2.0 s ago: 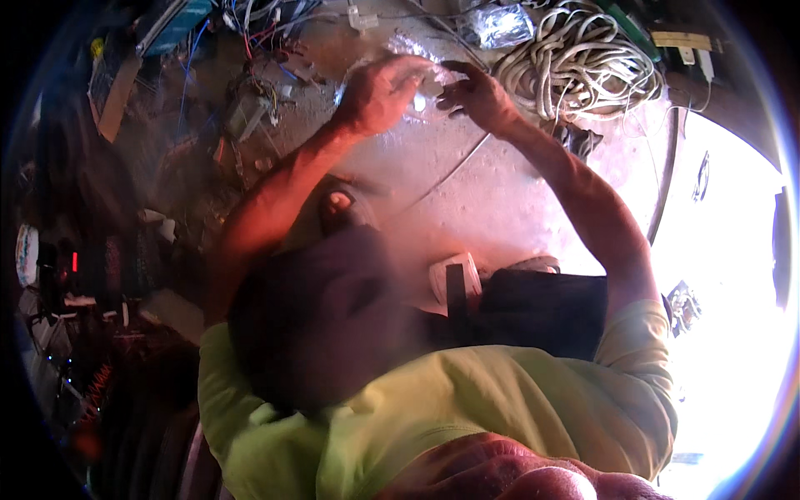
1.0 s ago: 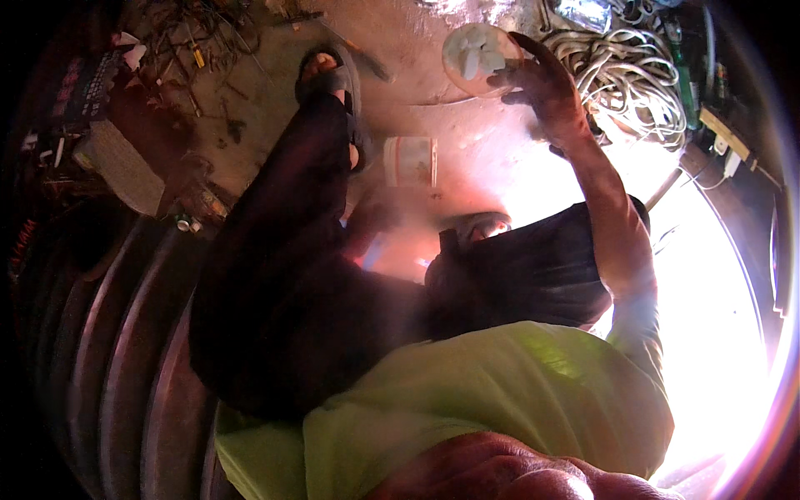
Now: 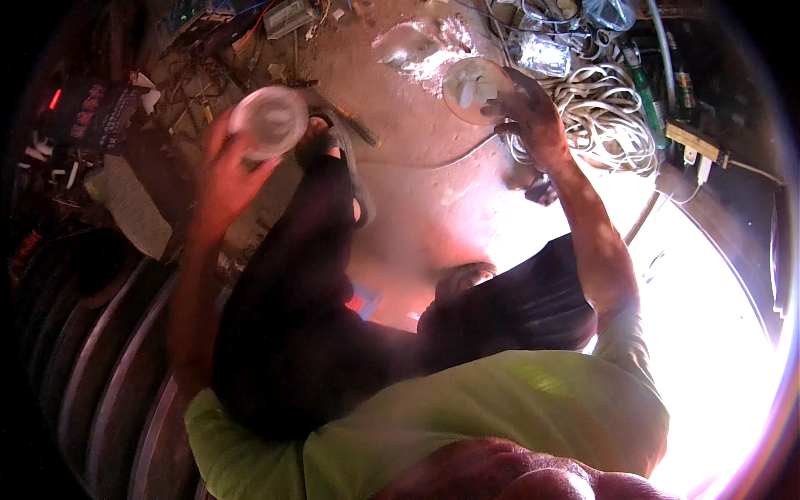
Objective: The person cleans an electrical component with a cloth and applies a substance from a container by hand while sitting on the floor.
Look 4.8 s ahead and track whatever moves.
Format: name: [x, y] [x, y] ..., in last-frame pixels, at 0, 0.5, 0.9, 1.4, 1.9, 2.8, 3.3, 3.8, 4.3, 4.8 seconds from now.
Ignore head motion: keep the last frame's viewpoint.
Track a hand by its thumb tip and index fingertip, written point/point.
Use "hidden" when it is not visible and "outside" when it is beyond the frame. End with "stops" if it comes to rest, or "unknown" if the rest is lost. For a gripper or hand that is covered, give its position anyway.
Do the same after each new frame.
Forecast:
round translucent plastic lid: [478, 90] [486, 90] [478, 98] [477, 101] [483, 94] [490, 109] [485, 94] [488, 91] [487, 81] [469, 64]
small clear plastic tub: [269, 122] [438, 89] [455, 97] [456, 101] [450, 111] [452, 154] stops
left hand: [272, 159]/[255, 138] [419, 116]/[420, 87] [441, 124]/[443, 92] [443, 122]/[450, 85] [434, 140]/[433, 112] [396, 81]/[389, 60] [441, 58]/[442, 44] [466, 47]/[468, 43] [340, 29]/[335, 17] [454, 40]/[459, 36]
right hand: [506, 100]/[506, 75] [513, 114]/[512, 79] [490, 112]/[499, 76] [458, 131]/[477, 67] [482, 126]/[478, 68] [516, 107]/[497, 97] [502, 88]/[489, 85] [500, 86]/[494, 83] [494, 73]/[499, 75] [460, 58]/[473, 60]

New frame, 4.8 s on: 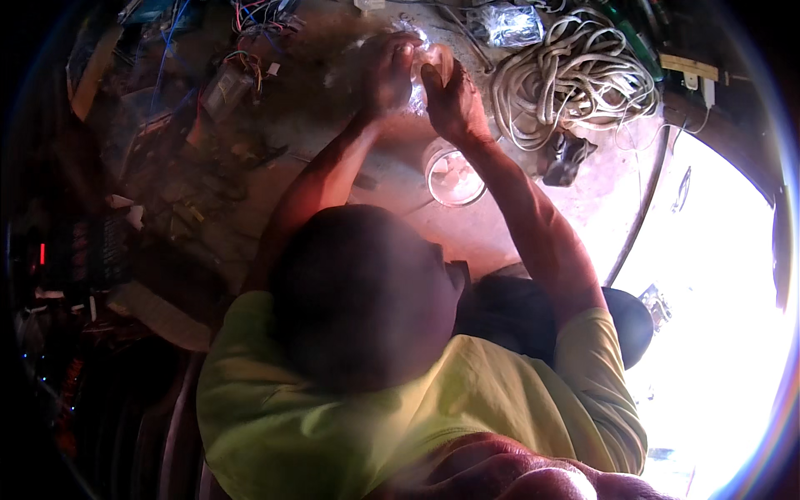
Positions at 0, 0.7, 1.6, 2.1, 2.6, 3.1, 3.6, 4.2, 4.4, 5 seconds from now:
round translucent plastic lid: [436, 67] [423, 62] hidden hidden [502, 150] [467, 187] [477, 152] [447, 40] [424, 31] [454, 44]
left hand: [409, 46]/[412, 40] [361, 35]/[384, 32] [451, 90]/[467, 68] [448, 87]/[456, 82] [393, 135]/[399, 125] [397, 137]/[401, 127] [400, 159]/[402, 148] [402, 129]/[398, 116] [403, 146]/[400, 132] [385, 124]/[379, 113]
right hand: [424, 67]/[438, 59] [437, 69]/[415, 59] [448, 82]/[439, 65] [445, 92]/[438, 68] [499, 161]/[488, 143] [491, 198]/[470, 177] [492, 172]/[478, 149] [467, 58]/[458, 36] [446, 44]/[432, 20] [462, 62]/[458, 54]

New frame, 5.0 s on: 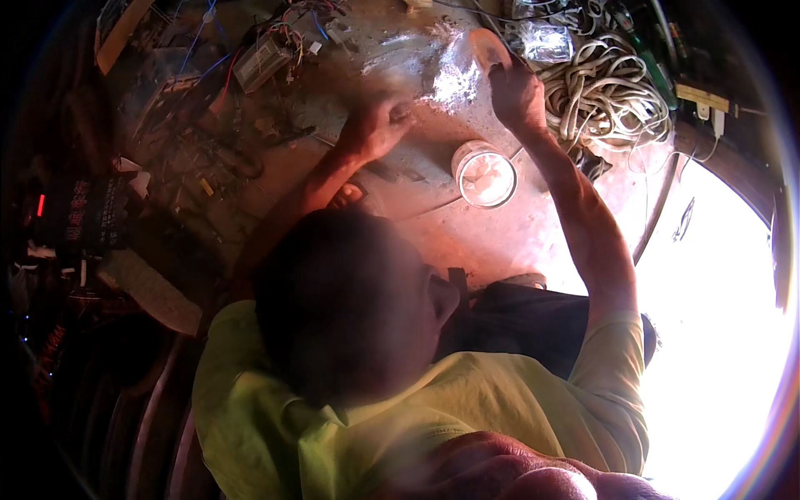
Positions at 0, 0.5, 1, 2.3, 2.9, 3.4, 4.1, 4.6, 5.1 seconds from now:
round translucent plastic lid: [489, 51] [501, 69] [509, 61] [492, 72] [481, 66] [471, 62] [512, 108] [492, 186] [522, 127]
left hand: [414, 119]/[408, 108] [431, 112]/[429, 101] [471, 102]/[477, 91] [425, 39]/[434, 34] [436, 30]/[458, 34] [444, 31]/[463, 27] [383, 31]/[418, 27] [385, 46]/[409, 44] [391, 42]/[408, 44]
right hand: [495, 68]/[491, 61] [509, 69]/[498, 68] [519, 65]/[511, 59] [493, 83]/[490, 76] [472, 75]/[478, 70] [460, 77]/[458, 68] [521, 121]/[506, 111] [515, 196]/[499, 181] [534, 137]/[521, 127]

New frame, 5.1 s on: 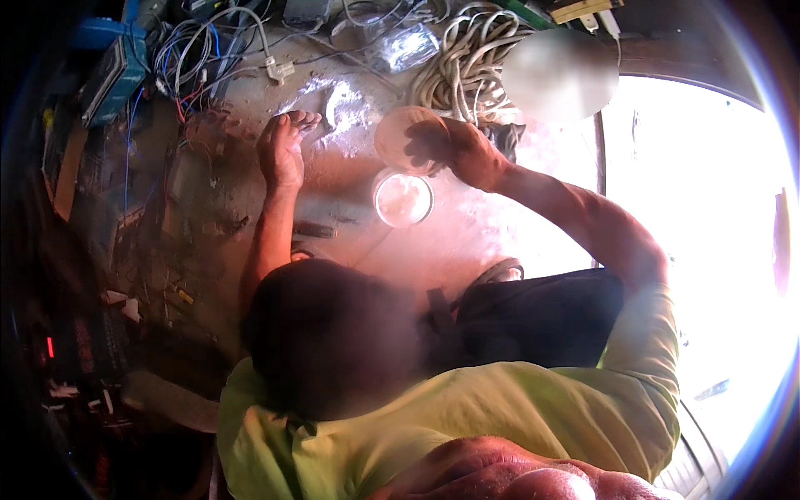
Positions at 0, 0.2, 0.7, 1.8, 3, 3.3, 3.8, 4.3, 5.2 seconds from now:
round translucent plastic lid: [411, 140] [420, 131] [425, 134] [430, 137] [432, 135] [436, 137] [439, 126] [402, 126] [358, 130]
left hand: [278, 118]/[293, 113] [289, 93]/[301, 91] [336, 90]/[341, 92] [310, 91]/[324, 93] [360, 95]/[358, 96] [311, 93]/[322, 92] [332, 100]/[331, 95] [327, 132]/[320, 112] [350, 116]/[349, 115]
right hand: [423, 143]/[413, 139] [431, 137]/[420, 131] [437, 138]/[425, 140] [441, 140]/[431, 139] [441, 139]/[434, 139] [443, 138]/[436, 137] [450, 141]/[440, 135] [409, 125]/[405, 126] [343, 125]/[351, 125]

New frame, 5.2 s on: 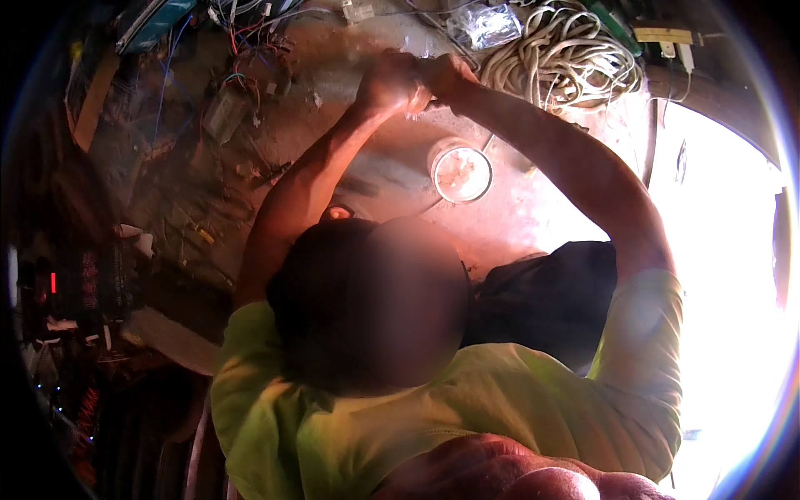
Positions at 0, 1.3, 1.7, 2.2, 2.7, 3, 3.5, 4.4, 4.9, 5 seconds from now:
round translucent plastic lid: [421, 92] [480, 160] [486, 130] [489, 129] [493, 134] [493, 132] [492, 119] [442, 96] [436, 92] [448, 92]
left hand: [414, 77]/[413, 76] [366, 85]/[368, 72] [403, 112]/[402, 102] [440, 60]/[433, 54] [432, 40]/[426, 33] [426, 27]/[422, 18] [408, 92]/[419, 81] [403, 49]/[416, 58] [380, 52]/[414, 48] [374, 55]/[407, 49]
right hand: [406, 85]/[413, 86] [495, 166]/[479, 147] [498, 122]/[483, 112] [501, 122]/[488, 111] [504, 121]/[492, 112] [501, 120]/[493, 111] [501, 106]/[493, 102] [449, 85]/[448, 83] [441, 89]/[443, 89] [434, 90]/[431, 91]

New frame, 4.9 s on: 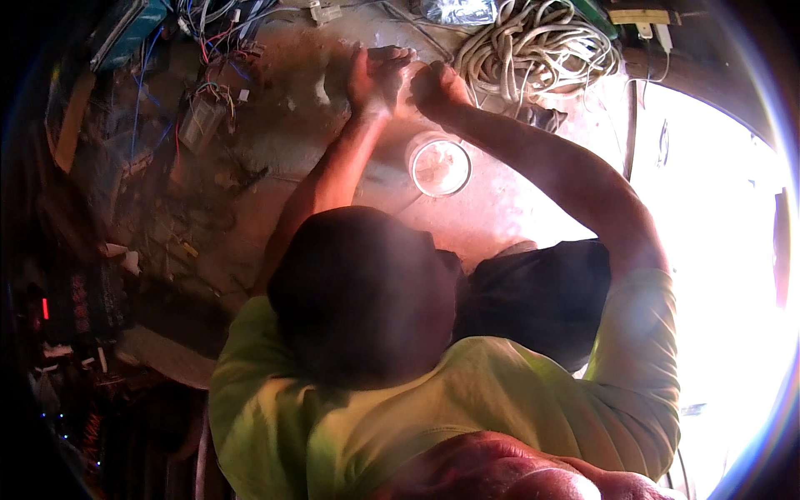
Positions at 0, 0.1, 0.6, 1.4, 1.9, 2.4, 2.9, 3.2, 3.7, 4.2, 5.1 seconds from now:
round translucent plastic lid: [410, 87] [422, 86] [406, 79] [461, 152] [472, 151] [474, 131] [441, 89] [423, 72] [415, 76] [432, 77] [460, 140]
left hand: [351, 51]/[385, 44] [346, 55]/[378, 46] [311, 45]/[342, 44] [316, 71]/[335, 73] [376, 100]/[373, 91] [390, 77]/[388, 68] [383, 80]/[385, 64] [388, 75]/[384, 66] [404, 72]/[402, 69] [366, 68]/[365, 61] [374, 67]/[376, 56]
right hand: [415, 84]/[417, 84] [408, 85]/[405, 86] [421, 67]/[403, 67] [481, 151]/[468, 129] [481, 139]/[471, 119] [483, 119]/[475, 107] [449, 80]/[445, 82] [426, 63]/[429, 67] [409, 74]/[413, 67] [438, 64]/[426, 55] [468, 137]/[454, 125]

